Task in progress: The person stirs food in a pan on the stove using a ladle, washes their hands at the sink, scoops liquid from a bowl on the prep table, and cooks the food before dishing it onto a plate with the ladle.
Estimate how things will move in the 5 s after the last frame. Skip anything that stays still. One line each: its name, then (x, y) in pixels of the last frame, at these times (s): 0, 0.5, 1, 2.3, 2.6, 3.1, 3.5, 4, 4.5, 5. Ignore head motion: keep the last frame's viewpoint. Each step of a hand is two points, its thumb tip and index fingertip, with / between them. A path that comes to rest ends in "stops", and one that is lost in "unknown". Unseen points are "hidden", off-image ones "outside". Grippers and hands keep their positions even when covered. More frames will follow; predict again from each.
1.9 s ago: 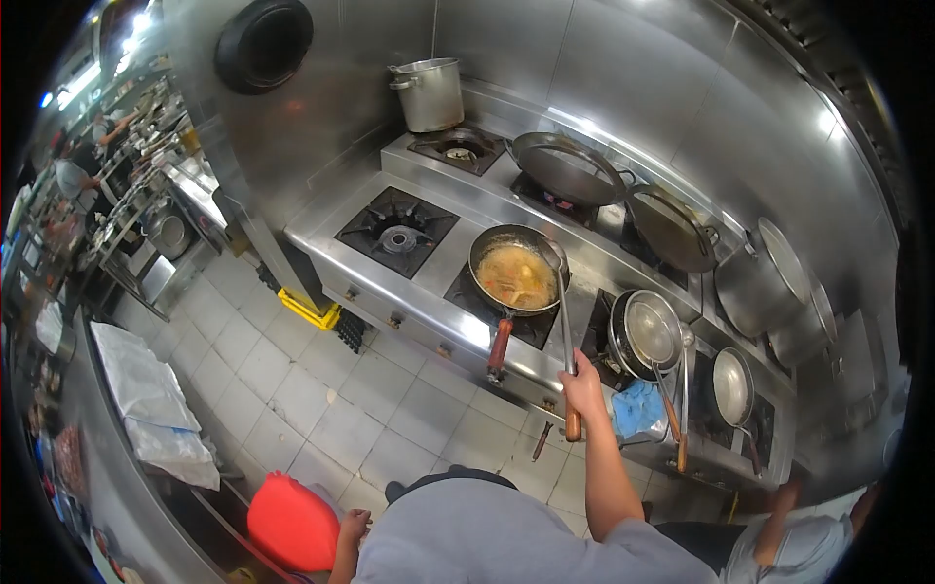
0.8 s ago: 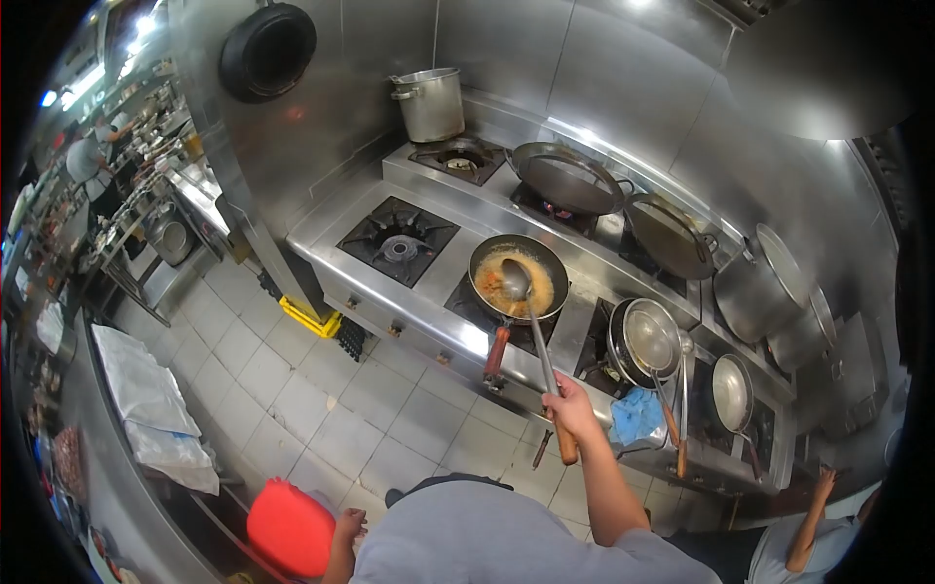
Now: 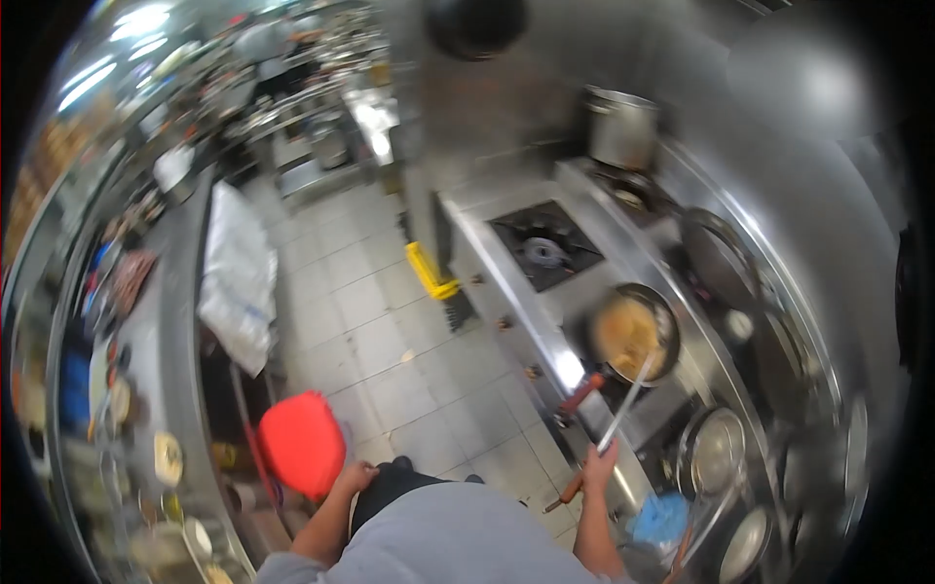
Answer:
long steel ladle with wooden handle: (614, 423) (635, 421) (623, 446) hidden hidden hidden hidden hidden hidden hidden
square cream dish with a spoon: (168, 458) (168, 458) (168, 458) (159, 428) (149, 376) (142, 347) stops
left hand: (378, 467)/(373, 466) (339, 462)/(338, 466) (290, 429)/(290, 432) (147, 435)/(152, 442) (144, 388)/(145, 391) (153, 342)/(145, 343) (151, 335)/(143, 338) (149, 340)/(140, 345) stops
right hand: (593, 442)/(612, 430) (597, 431)/(619, 429) (589, 457)/(616, 446) (340, 349)/(344, 342) (252, 302)/(251, 297) (140, 236)/(139, 236) (82, 186)/(80, 184) (77, 202)/(72, 206) (67, 208)/(67, 207) (78, 187)/(77, 182)

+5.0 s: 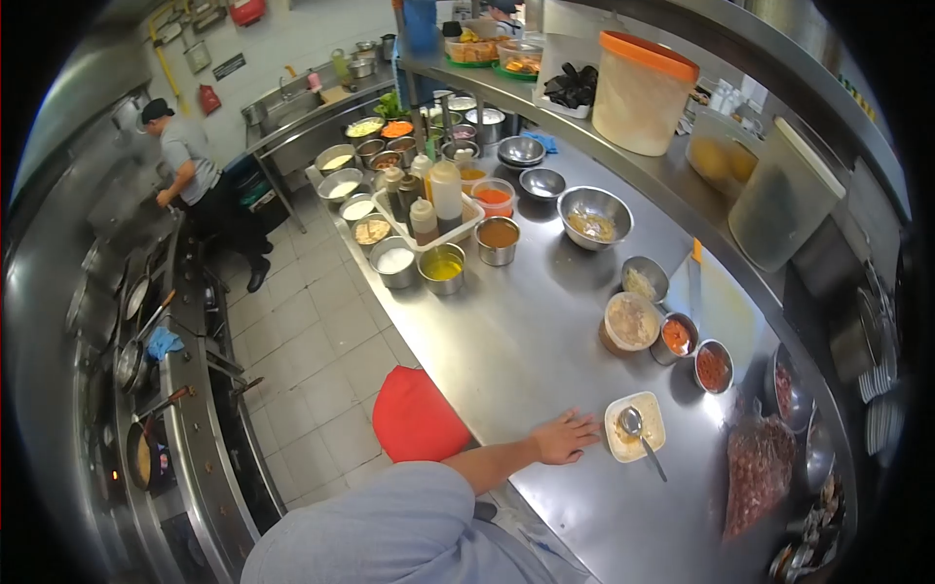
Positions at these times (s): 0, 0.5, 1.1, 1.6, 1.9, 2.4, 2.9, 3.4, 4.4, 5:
white serving plate: hidden hidden (517, 402) (525, 373) (524, 370) (524, 370) hidden hidden hidden hidden

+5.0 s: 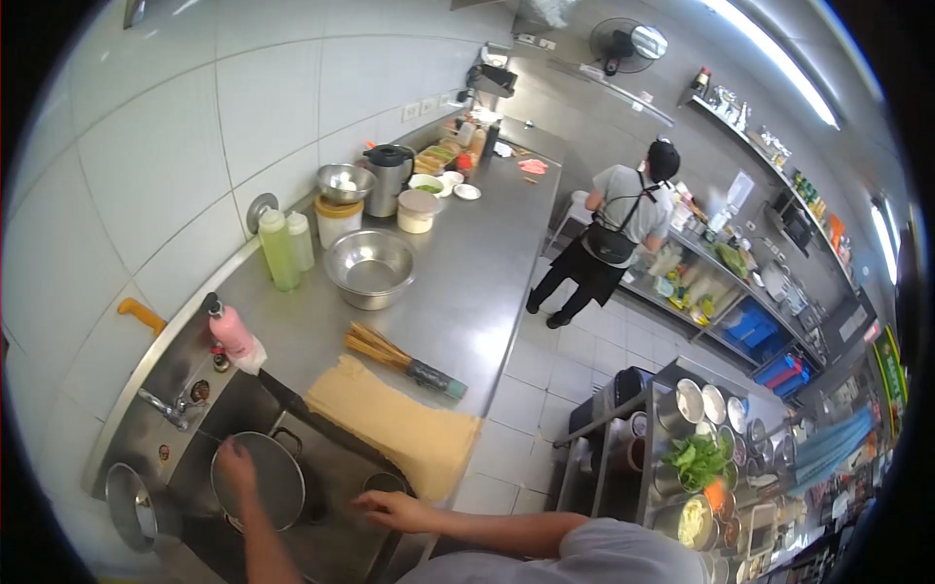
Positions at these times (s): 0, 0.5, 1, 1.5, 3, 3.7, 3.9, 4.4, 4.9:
left hand: (240, 445)/(229, 434) (210, 428)/(221, 429) (192, 405)/(180, 412) (192, 402)/(185, 403) (173, 410)/(182, 407) (526, 450)/(524, 460) (541, 473)/(534, 478) (616, 459)/(613, 452) (642, 465)/(635, 467)
right hand: (367, 510)/(356, 498) (251, 457)/(254, 455) (182, 409)/(188, 411) (186, 452)/(183, 407) (387, 551)/(360, 518) (544, 495)/(535, 477) (554, 489)/(541, 473) (517, 477)/(506, 467) (529, 509)/(514, 503)

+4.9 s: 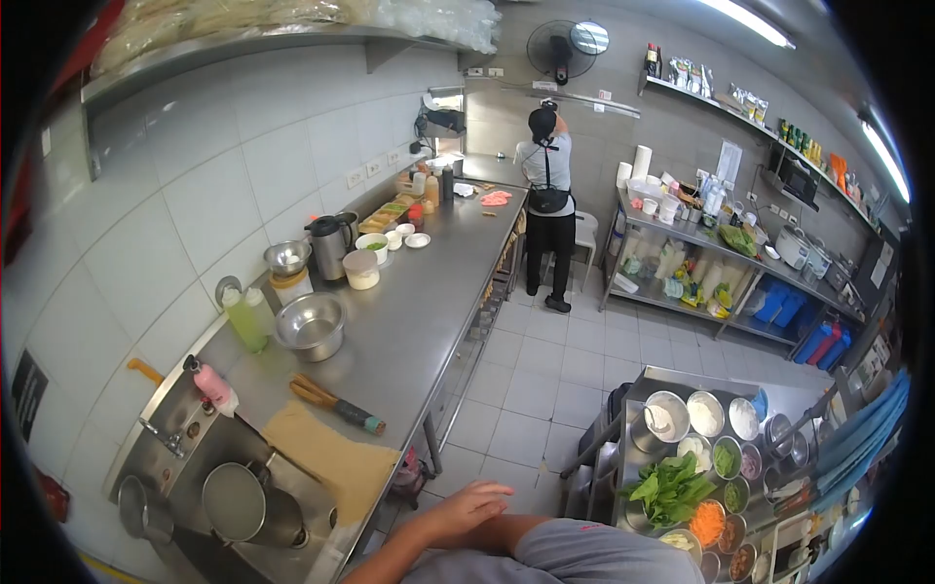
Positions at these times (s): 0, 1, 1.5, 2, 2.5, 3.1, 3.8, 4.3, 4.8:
left hand: (500, 505)/(508, 506) (346, 543)/(358, 548) (299, 528)/(309, 528) (290, 527)/(297, 529) (329, 503)/(331, 504) (459, 494)/(458, 491) (456, 485)/(455, 484) outside outside
right hand: (441, 540)/(430, 533) outside/(344, 583) outside outside (360, 573)/(356, 576) (445, 550)/(438, 548) (488, 479)/(485, 475) (450, 499)/(445, 495) outside

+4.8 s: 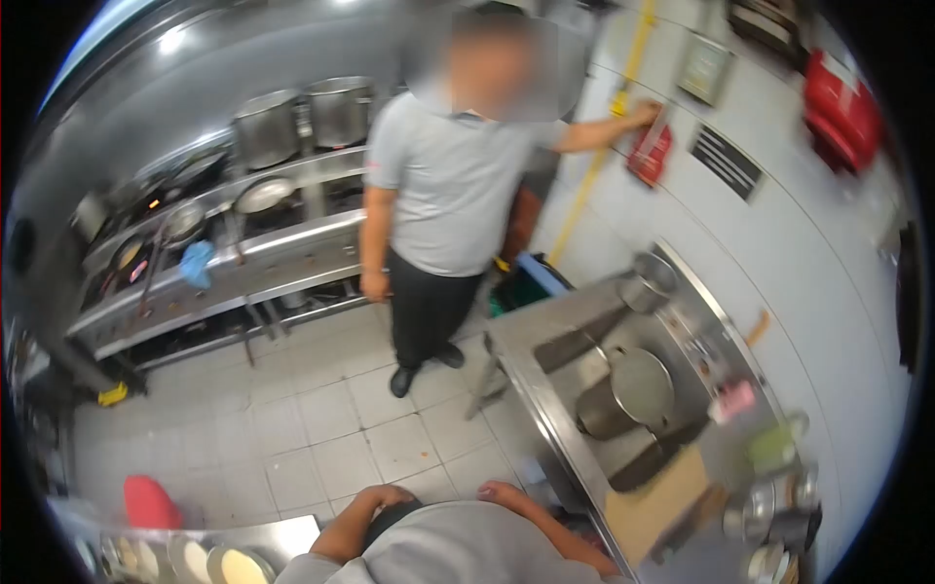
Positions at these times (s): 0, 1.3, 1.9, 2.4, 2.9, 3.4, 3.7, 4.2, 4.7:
long steel ladle with wooden handle: hidden (150, 271) (150, 271) (150, 271) (150, 271) (147, 268) (143, 267) (133, 257) (114, 263)
left hand: (413, 496)/(412, 497) (240, 422)/(243, 428) (161, 443)/(166, 449) (142, 420)/(145, 425) (113, 398)/(117, 402) (102, 377)/(105, 382) (101, 383)/(104, 387) (103, 397)/(108, 402) (103, 400)/(108, 405)
right hand: (478, 493)/(481, 489) (271, 340)/(277, 339) (187, 355)/(192, 356) (165, 342)/(170, 344) (153, 308)/(154, 309) (130, 283)/(134, 291) (125, 290)/(127, 289) (117, 267)/(121, 263) (100, 267)/(103, 265)

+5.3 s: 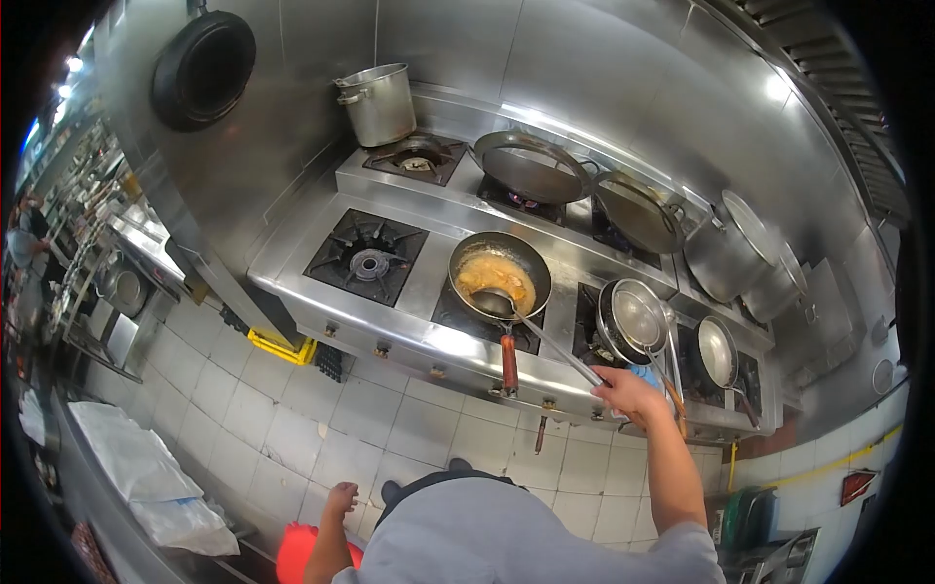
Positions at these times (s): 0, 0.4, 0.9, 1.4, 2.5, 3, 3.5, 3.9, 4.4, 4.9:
long steel ladle with wooden handle: (560, 350) (552, 332) (565, 320) (557, 322) (557, 322) (572, 302) (553, 336) (557, 326) (570, 317) (513, 322)
left hand: (356, 483)/(357, 483) (358, 491)/(359, 491) (358, 507)/(359, 509) (360, 497)/(360, 499) (360, 495)/(361, 495) (362, 490)/(363, 492) (362, 491)/(363, 492) (364, 489)/(365, 490) (360, 493)/(362, 495) (366, 401)/(361, 376)
right hand: (594, 391)/(589, 371) (566, 363)/(571, 343) (573, 359)/(582, 337) (563, 352)/(566, 334) (575, 361)/(572, 356) (583, 360)/(583, 334) (564, 374)/(560, 358) (568, 366)/(567, 351) (587, 353)/(586, 350) (575, 369)/(566, 357)

